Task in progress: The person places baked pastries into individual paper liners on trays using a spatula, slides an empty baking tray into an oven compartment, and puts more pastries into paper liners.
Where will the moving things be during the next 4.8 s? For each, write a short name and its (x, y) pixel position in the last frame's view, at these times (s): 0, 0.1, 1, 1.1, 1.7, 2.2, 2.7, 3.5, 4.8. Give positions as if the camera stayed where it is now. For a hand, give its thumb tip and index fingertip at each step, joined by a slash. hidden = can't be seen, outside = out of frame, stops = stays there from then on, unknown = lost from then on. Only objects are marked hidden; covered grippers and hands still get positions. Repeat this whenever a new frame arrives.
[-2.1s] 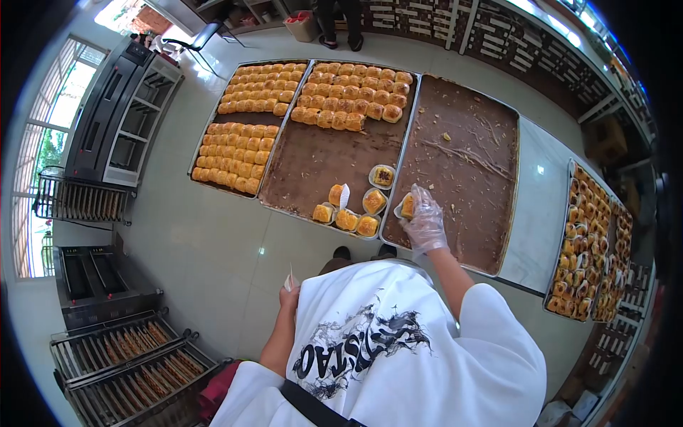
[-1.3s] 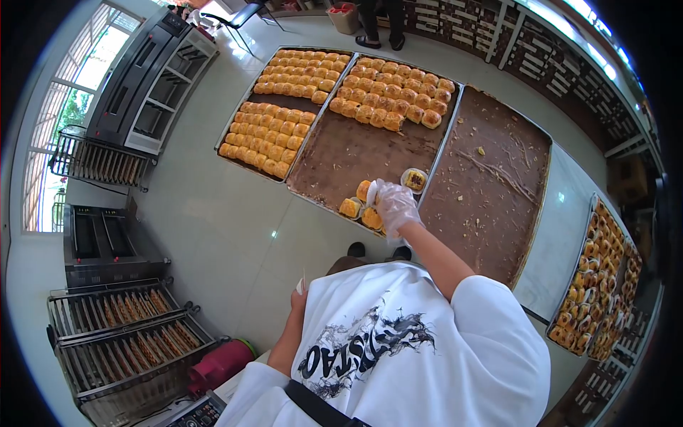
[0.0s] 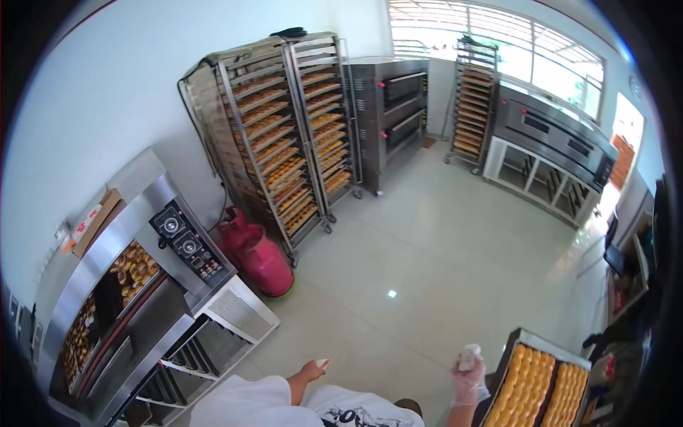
pastry with dark filling in a paper liner: (468, 357) (447, 336) (351, 160) (333, 135) (290, 44) (258, 49) (252, 55) hidden hidden
orange-handled spatula: (326, 362) (324, 358) (303, 287) (297, 279) hidden hidden hidden hidden (425, 404)
stack of white paper liners: (320, 364) (319, 360) hidden hidden hidden hidden hidden hidden (432, 410)
left hand: (326, 373)/(318, 370) (326, 370)/(318, 368) (310, 290)/(307, 296) (304, 280)/(303, 285) (292, 214)/(287, 220) (286, 214)/(282, 221) (288, 228)/(283, 235) (304, 230)/(298, 234) (488, 335)/(491, 336)
right hand: (477, 356)/(470, 352) (456, 333)/(447, 331) (348, 158)/(350, 158) (332, 135)/(334, 133) (290, 47)/(295, 43) (258, 49)/(261, 50) (256, 55)/(259, 56) (336, 192)/(339, 193) (438, 408)/(433, 408)

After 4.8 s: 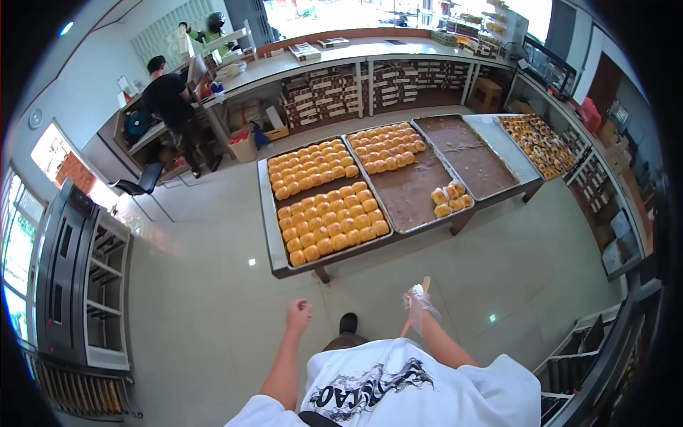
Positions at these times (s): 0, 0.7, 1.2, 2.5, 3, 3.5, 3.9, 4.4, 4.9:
empty baking tray with crumbs: (466, 155) (466, 155) (466, 155) (487, 164) (507, 182) (537, 197) (575, 242) (602, 278) (601, 293)
orange-handled spatula: (417, 302) (437, 239) (432, 216) (412, 207) stops
stack of white paper liners: (416, 292) (434, 231) (430, 206) (412, 203) stops
left hand: (310, 306)/(307, 302) (288, 237)/(284, 244) (322, 199)/(317, 198) (468, 175)/(467, 174) (468, 152)/(457, 157) (509, 155)/(499, 163) (560, 198)/(553, 200) (598, 241)/(593, 239) (598, 268)/(593, 266)
right hand: (409, 289)/(412, 292) (426, 230)/(429, 230) (426, 200)/(425, 205) (510, 214)/(509, 217) (531, 222)/(532, 223) (558, 236)/(558, 239) (578, 294)/(577, 295) (595, 310)/(595, 310) (590, 307)/(586, 309)

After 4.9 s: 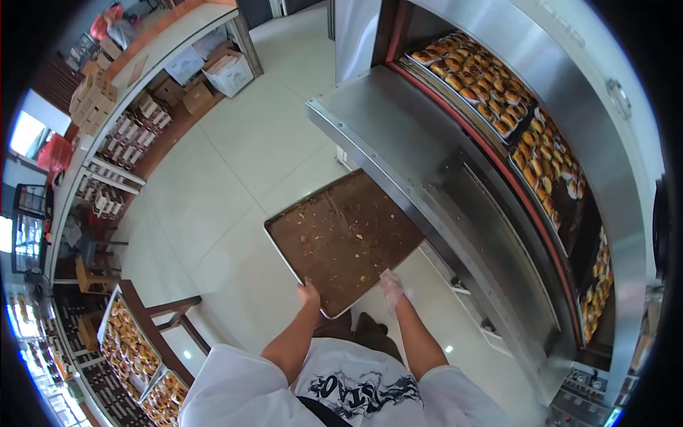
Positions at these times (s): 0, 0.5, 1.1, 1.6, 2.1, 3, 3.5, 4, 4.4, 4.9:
empty baking tray with crumbs: (349, 237) (362, 230) (390, 187) hidden hidden hidden hidden hidden hidden hidden
left hand: (306, 275)/(300, 283) (344, 276)/(338, 284) (381, 202)/(388, 208) (374, 254)/(375, 249) (311, 318)/(303, 322) unknown
right hand: (380, 276)/(380, 277) (392, 313)/(394, 315) (410, 324)/(412, 323) (410, 319)/(411, 322) (414, 329)/(414, 333) outside outside outside outside outside

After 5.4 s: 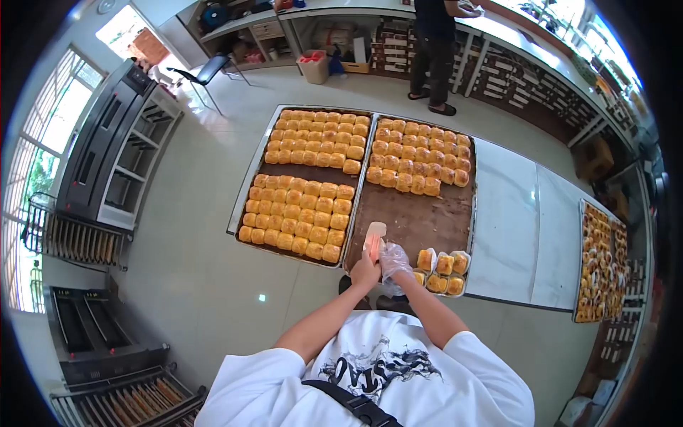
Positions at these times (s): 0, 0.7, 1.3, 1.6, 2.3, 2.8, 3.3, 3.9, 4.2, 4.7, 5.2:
baking tray half filled with pastries: (414, 201) (414, 201) (446, 209) (448, 217) (429, 219) stops
orange-handled spatula: (375, 243) (350, 264) (365, 228) (361, 226) (321, 252) (325, 230) (308, 240) (313, 258) (316, 257) (314, 258) (313, 269)
stack of white paper liners: (377, 248) (464, 225) (479, 250) (448, 267) (412, 268) (328, 262) (316, 260) (362, 242) (362, 242) (357, 240) (342, 239)
single white paper liner: hidden hidden hidden hidden hidden hidden (317, 258) (354, 240) (353, 240) (348, 239) (334, 238)
left hand: (376, 260)/(367, 254) (361, 270)/(366, 279) (375, 235)/(376, 245) (370, 238)/(371, 246) (330, 265)/(333, 271) (325, 251)/(318, 255) (309, 253)/(307, 257) (305, 278)/(307, 273) (310, 274)/(311, 274) stops
right hand: (379, 251)/(381, 253) (470, 227)/(472, 228) (482, 254)/(484, 255) (450, 275)/(451, 277) (411, 274)/(409, 277) (335, 262)/(341, 261) (324, 261)/(328, 253) (361, 238)/(364, 235) (360, 237)/(362, 238) (355, 234)/(357, 234) (341, 234)/(344, 232)

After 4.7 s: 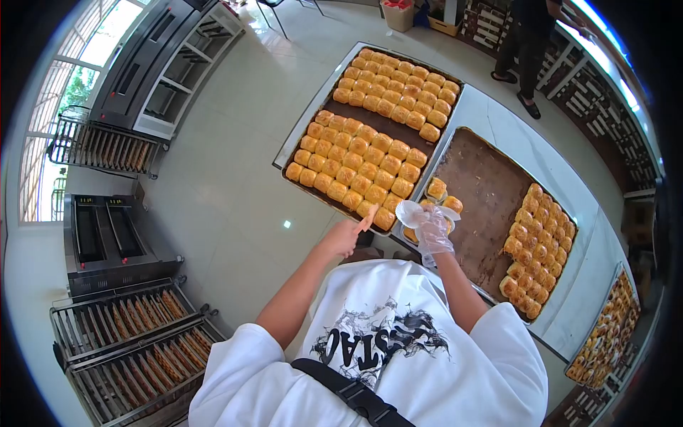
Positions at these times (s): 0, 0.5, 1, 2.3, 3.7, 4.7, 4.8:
orange-handled spatula: (366, 222) (361, 232) (368, 236) (372, 239) (361, 243) (368, 223) (362, 221)
stack of white paper liners: (417, 217) (403, 211) hidden hidden hidden hidden hidden
single white paper liner: (409, 213) (395, 207) (382, 212) (385, 217) (405, 200) (453, 164) (447, 173)
golden square pastry: (384, 219) (384, 219) hidden hidden (375, 221) (456, 163) (448, 174)
left hand: (355, 236)/(357, 239) (354, 234)/(355, 240) (364, 243)/(364, 250) (367, 243)/(367, 251) (355, 249)/(360, 251) (361, 237)/(366, 236) (354, 242)/(358, 234)
right hand: (418, 211)/(419, 211) (404, 206)/(406, 204) (391, 208)/(394, 209) (388, 213)/(393, 215) (414, 204)/(416, 198) (444, 164)/(453, 158) (443, 177)/(456, 161)

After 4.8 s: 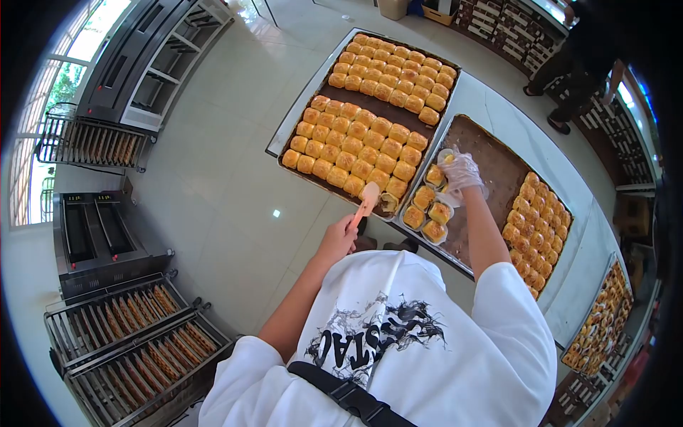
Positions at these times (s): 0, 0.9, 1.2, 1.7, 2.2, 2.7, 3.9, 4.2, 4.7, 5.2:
orange-handled spatula: (364, 207) (382, 203) (387, 206) (384, 208) (387, 201) (380, 200) (432, 214) (459, 214) (251, 111) hidden
stack of white paper liners: hidden (458, 217) (461, 223) (466, 235) (465, 247) (448, 258) (436, 239) (453, 254) (457, 262) (446, 250)
left hand: (357, 229)/(360, 220) (368, 214)/(370, 207) (372, 211)/(397, 206) (371, 209)/(368, 209) (373, 206)/(371, 203) (364, 204)/(366, 201) (434, 235)/(428, 227) (440, 233)/(445, 221) (266, 112)/(262, 113) (416, 203)/(414, 199)
right hand: (444, 163)/(457, 147) (461, 194)/(459, 196) (465, 199)/(464, 202) (470, 215)/(469, 213) (471, 226)/(470, 225) (456, 243)/(456, 244) (447, 220)/(446, 214) (462, 237)/(461, 234) (469, 245)/(467, 245) (448, 247)/(449, 241)

